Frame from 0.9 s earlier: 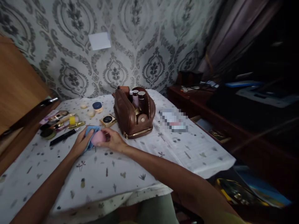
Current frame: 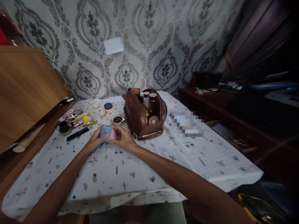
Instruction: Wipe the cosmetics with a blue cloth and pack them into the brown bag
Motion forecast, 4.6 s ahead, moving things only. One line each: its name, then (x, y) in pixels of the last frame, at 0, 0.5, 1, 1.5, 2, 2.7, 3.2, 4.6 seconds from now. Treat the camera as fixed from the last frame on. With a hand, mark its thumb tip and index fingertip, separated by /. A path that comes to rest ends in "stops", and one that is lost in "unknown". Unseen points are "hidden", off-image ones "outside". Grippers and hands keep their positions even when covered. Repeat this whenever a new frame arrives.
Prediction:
left hand: (109, 133)/(109, 129) (107, 131)/(108, 131) (108, 134)/(109, 130) (106, 131)/(105, 137) (108, 134)/(110, 128) (110, 136)/(110, 126) (112, 139)/(110, 130) (113, 137)/(109, 133)

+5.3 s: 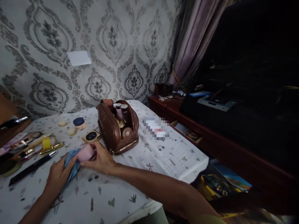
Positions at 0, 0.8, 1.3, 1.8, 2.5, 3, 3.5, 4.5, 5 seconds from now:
blue cloth: (71, 162) (73, 161) (70, 176) (74, 166) hidden hidden hidden hidden hidden
round pink jar: (87, 154) (82, 162) (81, 157) (85, 145) (121, 116) (124, 121) hidden hidden hidden
left hand: (76, 157)/(76, 157) (73, 154)/(76, 158) (71, 150)/(77, 164) (79, 141)/(84, 147) (109, 143)/(120, 131) (112, 146)/(121, 144) (111, 151)/(122, 140) stops
right hand: (79, 166)/(87, 145) (74, 179)/(81, 151) (73, 174)/(79, 147) (79, 159)/(86, 134) (118, 121)/(122, 110) (123, 125)/(123, 118) (124, 133)/(122, 131) (124, 134)/(124, 133) unknown

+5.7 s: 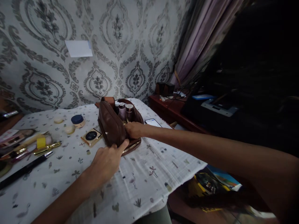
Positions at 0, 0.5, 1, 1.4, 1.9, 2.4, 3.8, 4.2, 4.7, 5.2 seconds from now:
blue cloth: hidden (88, 164) (86, 156) (84, 151) (83, 146) (87, 144) (82, 156) (75, 158) (80, 151) (68, 155)
square gold compact: (91, 136) (91, 136) (91, 136) (91, 136) (91, 136) (91, 136) (88, 146) (87, 149) (87, 149) (82, 156)
left hand: (114, 154)/(126, 142) (109, 151)/(124, 138) (111, 154)/(125, 138) (106, 158)/(117, 138) (86, 145)/(84, 137) (90, 144)/(88, 136) (88, 156)/(84, 149) (78, 154)/(78, 154) (85, 146)/(84, 140) (76, 141)/(77, 142)
right hand: (128, 135)/(126, 133) (144, 138)/(140, 141) (144, 138)/(131, 138) (130, 144)/(121, 146) (111, 176)/(102, 178) (93, 166)/(87, 153) (90, 152)/(93, 142) (88, 160)/(86, 148) (84, 162)/(86, 140) (81, 170)/(82, 141)

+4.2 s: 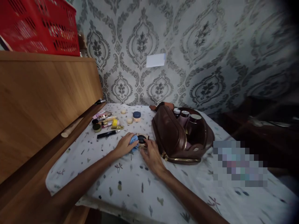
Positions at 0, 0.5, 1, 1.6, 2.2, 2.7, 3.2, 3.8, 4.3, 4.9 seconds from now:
blue cloth: (134, 142) (146, 135) (150, 132) (143, 131) (134, 136) (135, 133) (134, 132) (129, 133) stops
square gold compact: (142, 140) (142, 140) (139, 143) (135, 145) (138, 142) (139, 142) (139, 141) (144, 140) (141, 141) (141, 140)
left hand: (138, 140)/(136, 140) (142, 137)/(141, 132) (139, 130)/(137, 131) (138, 130)/(134, 134) (141, 130)/(141, 135) (139, 129)/(135, 133) (135, 127)/(135, 131) (136, 129)/(135, 130) (135, 130)/(136, 130) (130, 128)/(133, 128)
right hand: (142, 148)/(142, 139) (138, 149)/(144, 133) (136, 152)/(142, 132) (137, 153)/(137, 134) (136, 150)/(141, 133) (135, 149)/(145, 132) (135, 150)/(145, 133) (138, 147)/(150, 130) (140, 146)/(148, 132) (140, 148)/(142, 136)

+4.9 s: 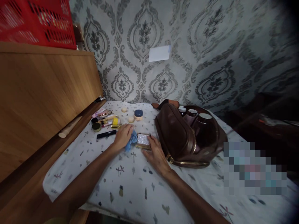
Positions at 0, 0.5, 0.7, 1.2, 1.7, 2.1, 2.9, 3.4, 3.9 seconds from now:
blue cloth: (132, 140) (134, 141) (134, 141) (134, 141) (135, 135) (142, 142) (140, 140) (138, 139) (141, 138)
black tube with silver tip: (107, 134) (119, 137) (125, 139) (142, 144) (147, 147) (146, 151) (145, 151) (143, 146) (144, 149)
left hand: (132, 128)/(135, 128) (117, 132)/(117, 132) (117, 132)/(118, 131) (142, 134)/(138, 135) (131, 133)/(131, 133) (140, 135)/(138, 136) (139, 133)/(136, 135) (137, 130)/(134, 133) (140, 133)/(137, 131)
right hand: (143, 149)/(145, 137) (144, 148)/(145, 137) (145, 148)/(145, 137) (141, 147)/(139, 141) (146, 144)/(143, 144) (145, 145)/(140, 148) (143, 146)/(142, 144) (141, 148)/(140, 147) (143, 145)/(140, 147)

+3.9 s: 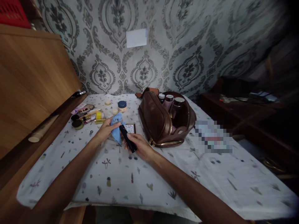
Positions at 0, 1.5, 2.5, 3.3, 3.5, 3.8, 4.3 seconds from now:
blue cloth: (116, 128) (117, 130) (111, 135) (119, 131) (110, 135) (105, 135) (121, 133)
black tube with silver tip: (127, 138) (123, 132) (124, 127) (124, 131) (120, 130) (119, 130) (125, 133)
left hand: (122, 123)/(120, 122) (125, 126)/(125, 128) (116, 124)/(115, 126) (123, 128)/(123, 128) (118, 124)/(116, 126) (112, 120)/(110, 124) (127, 129)/(124, 129)
right hand: (125, 134)/(123, 137) (127, 132)/(128, 130) (134, 128)/(135, 128) (128, 131)/(130, 130) (128, 132)/(130, 131) (130, 130)/(131, 131) (128, 133)/(131, 131)

